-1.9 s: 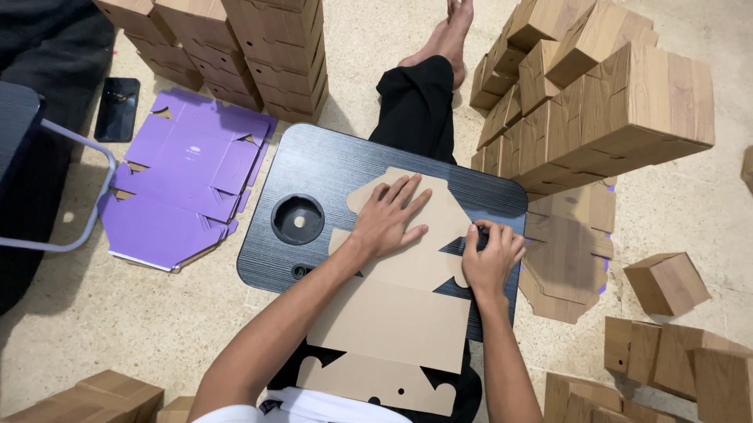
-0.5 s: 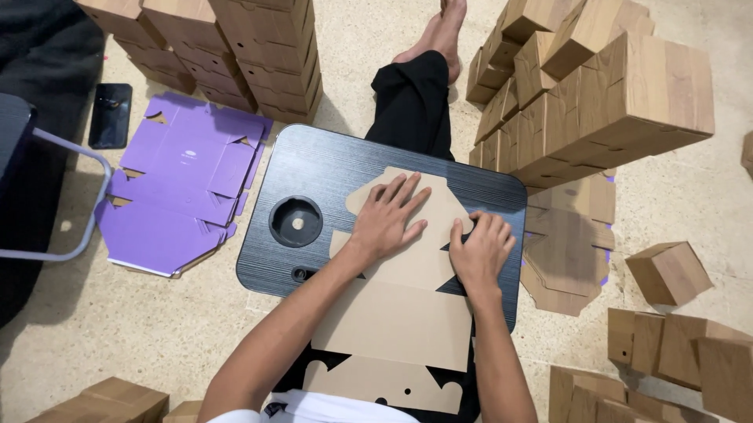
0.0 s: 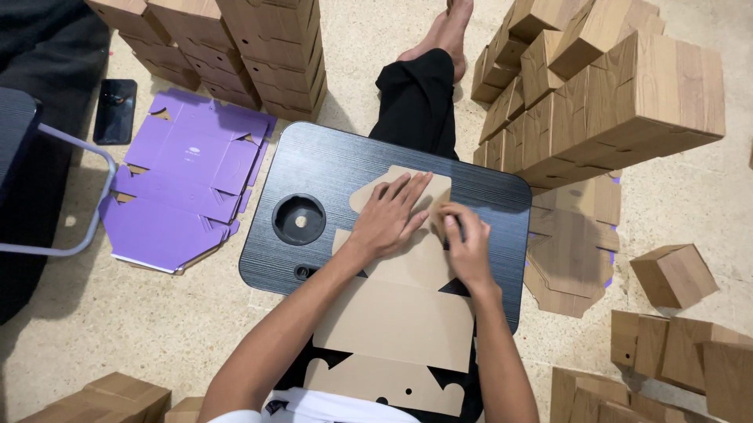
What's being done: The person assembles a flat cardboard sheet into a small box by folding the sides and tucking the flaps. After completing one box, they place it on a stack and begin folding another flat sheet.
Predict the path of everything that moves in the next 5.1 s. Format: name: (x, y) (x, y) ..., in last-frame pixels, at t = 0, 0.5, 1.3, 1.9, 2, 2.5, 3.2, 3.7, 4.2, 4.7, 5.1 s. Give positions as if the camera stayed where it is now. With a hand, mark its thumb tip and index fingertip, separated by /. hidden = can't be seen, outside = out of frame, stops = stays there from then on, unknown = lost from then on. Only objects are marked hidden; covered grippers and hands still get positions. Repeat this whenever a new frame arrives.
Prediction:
flat brown die-cut cardboard box sheet: (399, 286) (398, 285) (399, 286) (400, 286) (401, 286) (403, 287) (406, 289) (406, 283) (416, 250) (412, 247) (411, 243)
left hand: (428, 212)/(431, 179) (425, 218)/(435, 202) (414, 221)/(426, 194) (364, 205)/(351, 201) (361, 196)/(356, 195) (388, 209)/(392, 198) (396, 243)/(391, 178) (382, 207)/(376, 194) (369, 223)/(387, 225) stops
right hand: (449, 216)/(439, 212) (426, 228)/(435, 209) (418, 243)/(435, 213) (422, 241)/(435, 212) (433, 237)/(435, 213) (435, 232)/(435, 215) (436, 230)/(437, 218) (451, 221)/(470, 205) (473, 231)/(465, 234) (425, 232)/(422, 212) (398, 213)/(394, 192)

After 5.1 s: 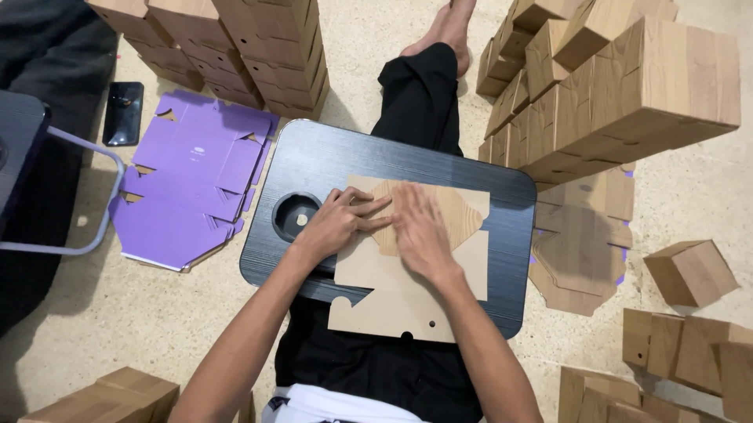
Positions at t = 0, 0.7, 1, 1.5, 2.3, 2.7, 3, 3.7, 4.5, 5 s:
left hand: (370, 224)/(390, 223) (384, 266)/(398, 203) (374, 198)/(363, 184) (391, 204)/(390, 183) (394, 205)/(385, 181) (385, 196)/(371, 180) (392, 198)/(370, 178) (376, 216)/(354, 190) (377, 208)/(349, 166) (385, 205)/(400, 195)
right hand: (397, 210)/(394, 189) (474, 238)/(490, 213) (470, 244)/(488, 216) (469, 251)/(489, 225) (425, 243)/(431, 217) (441, 228)/(438, 208) (415, 250)/(439, 218) (428, 244)/(440, 219) stops

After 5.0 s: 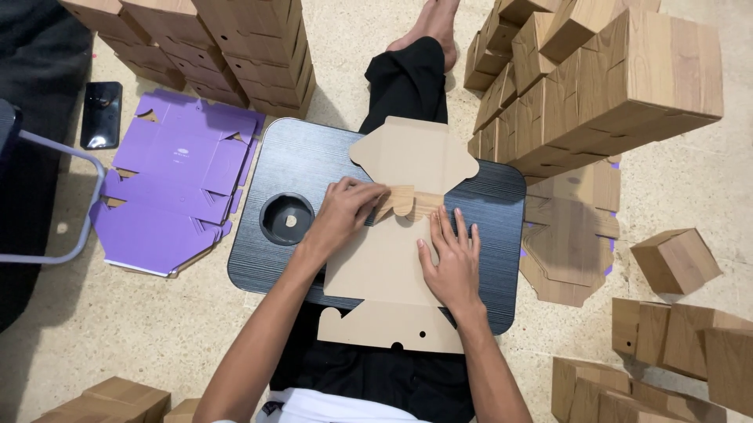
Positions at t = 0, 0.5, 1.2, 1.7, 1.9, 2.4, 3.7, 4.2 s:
flat brown die-cut cardboard box sheet: (405, 239) (405, 238) (404, 238) (407, 236) (408, 235) (407, 238) (418, 231) (415, 232)
left hand: (374, 203)/(388, 192) (385, 215)/(387, 198) (386, 220)/(355, 160) (363, 220)/(359, 209) (357, 231)/(351, 213) (350, 251)/(330, 221) (386, 277)/(393, 250) (393, 282)/(400, 248)
right hand: (419, 242)/(431, 216) (420, 242)/(431, 216) (417, 252)/(414, 236) (444, 236)/(447, 221) (442, 237)/(450, 215) (455, 243)/(463, 220) (446, 314)/(477, 287) (443, 296)/(428, 264)

